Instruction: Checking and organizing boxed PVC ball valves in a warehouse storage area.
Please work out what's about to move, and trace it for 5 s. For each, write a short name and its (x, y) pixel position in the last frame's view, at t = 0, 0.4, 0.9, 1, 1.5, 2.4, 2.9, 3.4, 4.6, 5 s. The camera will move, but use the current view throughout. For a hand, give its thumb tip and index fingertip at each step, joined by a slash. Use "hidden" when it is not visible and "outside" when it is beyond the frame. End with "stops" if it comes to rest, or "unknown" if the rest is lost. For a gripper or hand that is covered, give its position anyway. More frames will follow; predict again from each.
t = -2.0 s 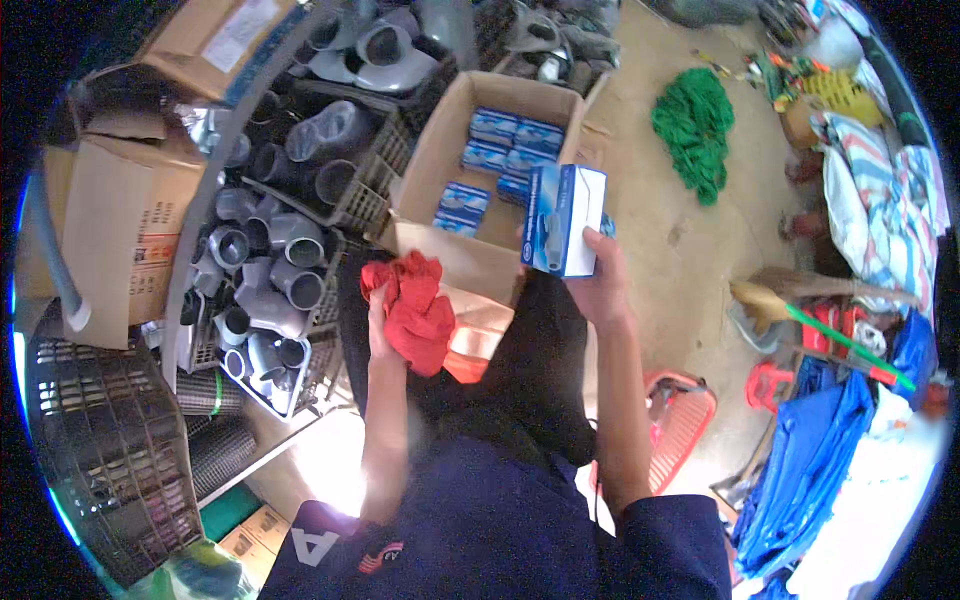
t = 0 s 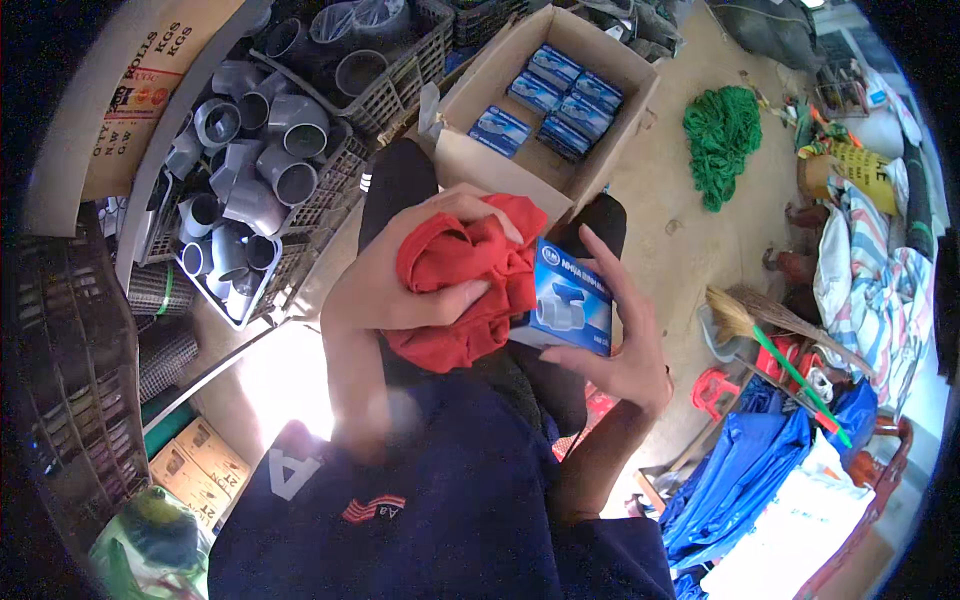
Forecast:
red cloth: (468, 280) (472, 273) (515, 282) (516, 286) (533, 287) (526, 277) (504, 257) (504, 273) (485, 257) (492, 256)
blue ball valve box: (567, 303) (641, 277) (650, 311) (640, 306) (621, 297) (662, 258) (631, 247) (632, 245) (595, 241) (593, 251)
left hand: (477, 300)/(510, 237) (476, 281)/(503, 205) (518, 289)/(543, 215) (521, 295)/(550, 225) (546, 290)/(568, 226) (537, 272)/(555, 207) (512, 230)/(523, 174) (515, 260)/(527, 191) (484, 227)/(507, 166) (477, 237)/(511, 168)
right hand: (543, 354)/(590, 232) (651, 317)/(624, 238) (723, 328)/(642, 234) (715, 306)/(632, 237) (668, 273)/(618, 248) (715, 286)/(680, 232) (654, 280)/(634, 236) (652, 279)/(641, 238) (564, 301)/(574, 244) (646, 292)/(609, 236)

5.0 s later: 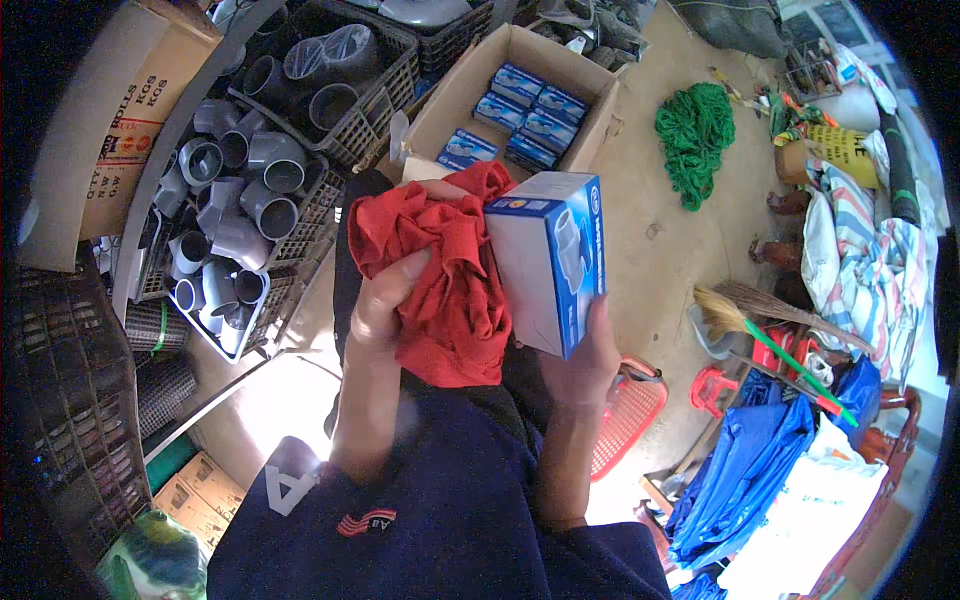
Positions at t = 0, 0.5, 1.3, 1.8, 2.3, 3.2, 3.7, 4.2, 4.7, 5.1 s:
red cloth: (438, 274) (480, 306) (517, 296) (509, 293) (498, 318) (465, 338) (470, 320) (464, 188) (525, 196) (596, 273)
blue ball valve box: (547, 261) (587, 286) (591, 254) (606, 270) (602, 268) (507, 264) (458, 241) (430, 244) (476, 256) (489, 276)
left hand: (420, 259)/(451, 191) (492, 310)/(519, 236) (520, 349)/(554, 280) (524, 330)/(544, 257) (506, 249)/(527, 237) (479, 275)/(490, 231) (446, 282)/(469, 212) (371, 333)/(392, 238) (468, 343)/(426, 232) (424, 326)/(457, 238)
right hand: (601, 294)/(564, 245) (616, 294)/(580, 256) (622, 271)/(571, 238) (654, 280)/(596, 235) (649, 307)/(607, 253) (488, 307)/(552, 223) (611, 265)/(575, 236) (502, 272)/(444, 267) (589, 234)/(550, 201) (628, 255)/(561, 166)

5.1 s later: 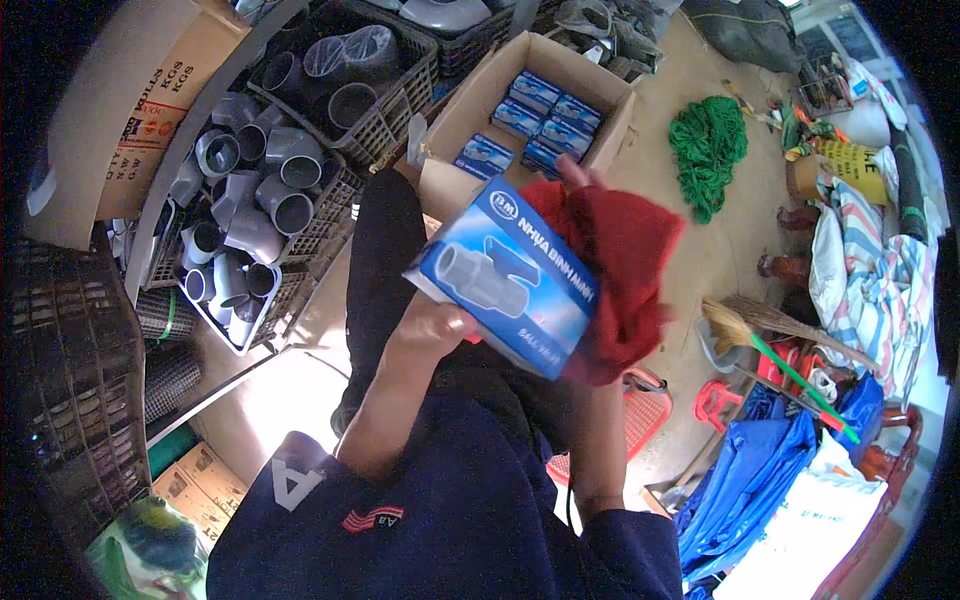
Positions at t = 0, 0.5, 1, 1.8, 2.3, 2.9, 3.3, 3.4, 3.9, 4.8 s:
red cloth: (612, 277) (575, 286) (611, 242) (581, 288) (549, 311) (609, 288) (504, 308) (508, 314) (570, 301) (553, 302)
blue ball valve box: (507, 276) (482, 273) (462, 241) (494, 264) (473, 260) (457, 211) (450, 207) (458, 207) (447, 220) (473, 259)
left hand: (442, 322)/(476, 239) (371, 249)/(474, 201) (375, 220)/(483, 174) (414, 209)/(492, 203) (403, 204)/(480, 202) (392, 186)/(484, 178) (381, 200)/(476, 173) (384, 199)/(486, 175) (404, 211)/(494, 171) (460, 271)/(474, 222)
right hand: (644, 260)/(580, 173) (564, 310)/(573, 217) (626, 234)/(660, 228) (530, 339)/(561, 301) (500, 361)/(531, 285) (565, 294)/(629, 259) (464, 321)/(483, 270) (464, 322)/(481, 284) (534, 319)/(583, 266) (550, 301)/(564, 264)

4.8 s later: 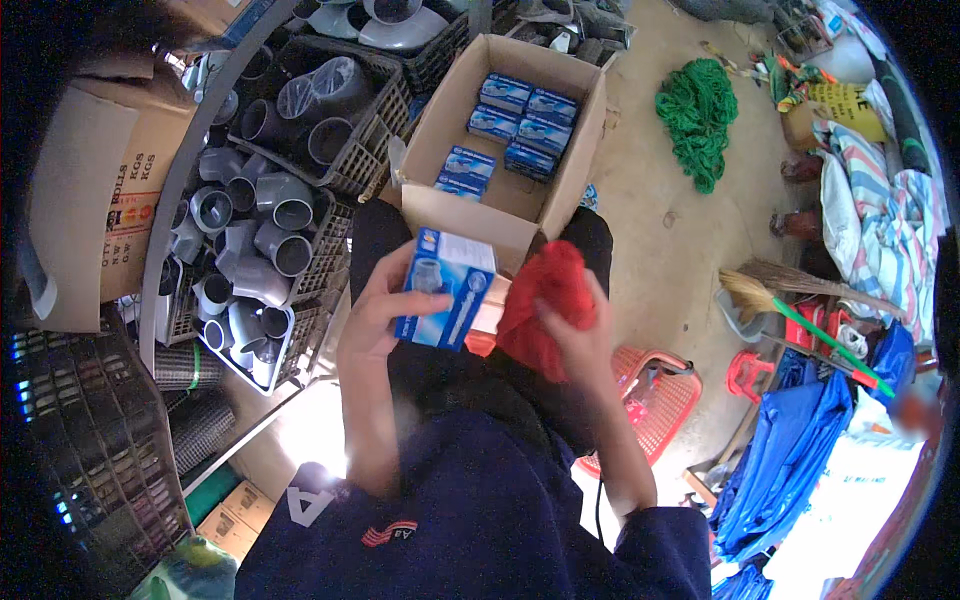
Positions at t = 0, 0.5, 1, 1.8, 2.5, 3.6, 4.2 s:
red cloth: (546, 310) (578, 298) (570, 297) (566, 293) (569, 293) (571, 300) (572, 302)
blue ball valve box: (444, 289) (504, 150) (508, 199) (507, 218) stops
blue ball valve box: (530, 162) (530, 162) (530, 162) (530, 162) (527, 162) (524, 189) (524, 189)
left hand: (438, 300)/(449, 247) (491, 151)/(463, 115) (497, 195)/(489, 178) (491, 215)/(515, 205) (501, 198)/(519, 188) (505, 183)/(522, 169) (524, 156)/(542, 134)
right hand: (542, 310)/(553, 270) (599, 288)/(577, 267) (586, 289)/(560, 271) (585, 285)/(557, 270) (589, 288)/(560, 268) stops

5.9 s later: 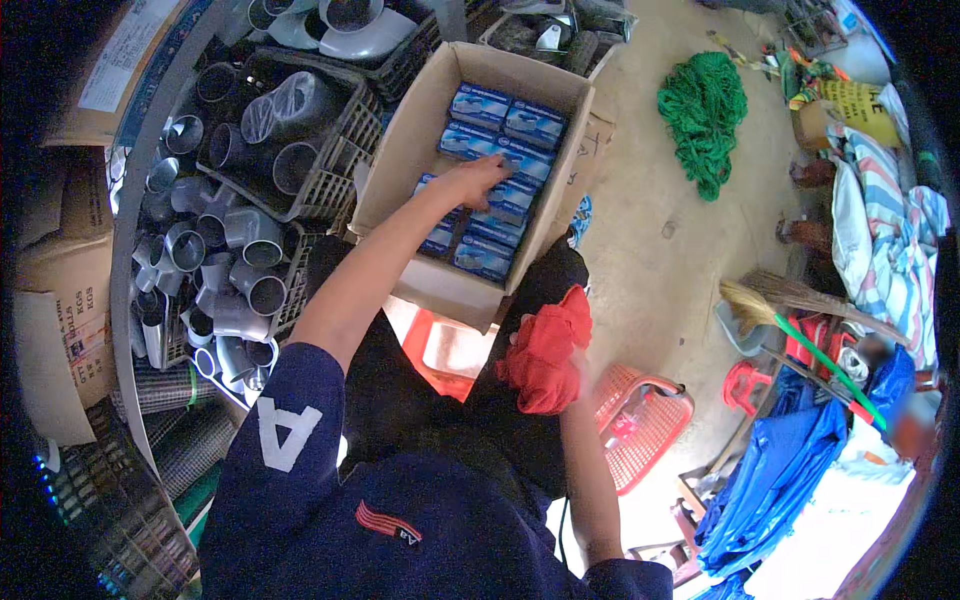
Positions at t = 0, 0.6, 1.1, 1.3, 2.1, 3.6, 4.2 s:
blue ball valve box: (509, 195) (511, 190) (515, 187) (513, 187) (518, 191) (461, 169) (463, 168)
left hand: (484, 205)/(519, 170) (488, 204)/(512, 166) (502, 213)/(502, 159) (501, 218)/(495, 157) (504, 217)/(504, 165) (439, 164)/(460, 141) (435, 176)/(463, 146)

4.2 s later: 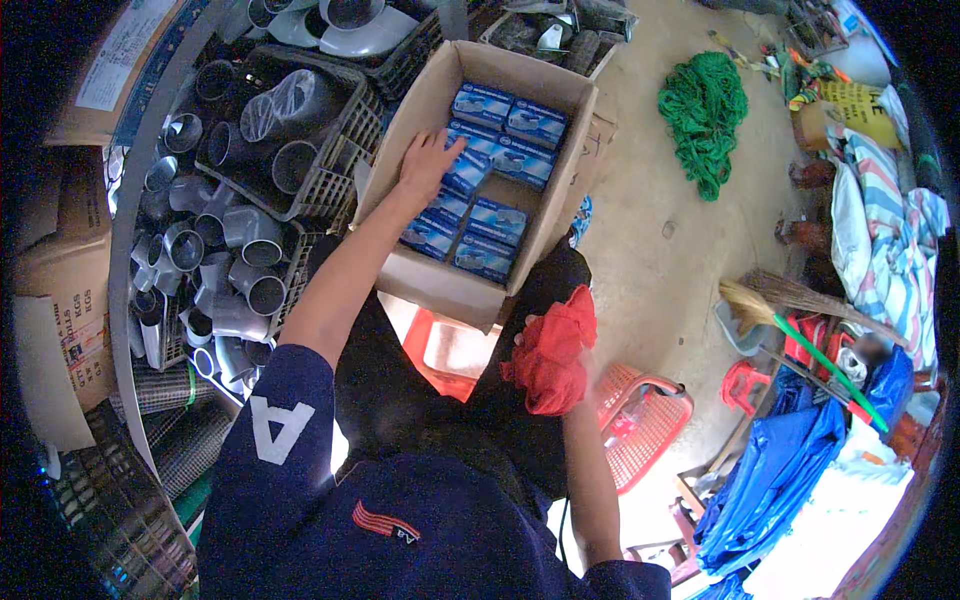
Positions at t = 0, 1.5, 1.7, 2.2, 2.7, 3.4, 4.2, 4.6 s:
left hand: (434, 176)/(462, 145) (443, 172)/(459, 146) (442, 169)/(454, 145) (442, 158)/(457, 140) (443, 159)/(457, 145) (435, 171)/(456, 147) (470, 193)/(452, 138) (475, 188)/(459, 144)

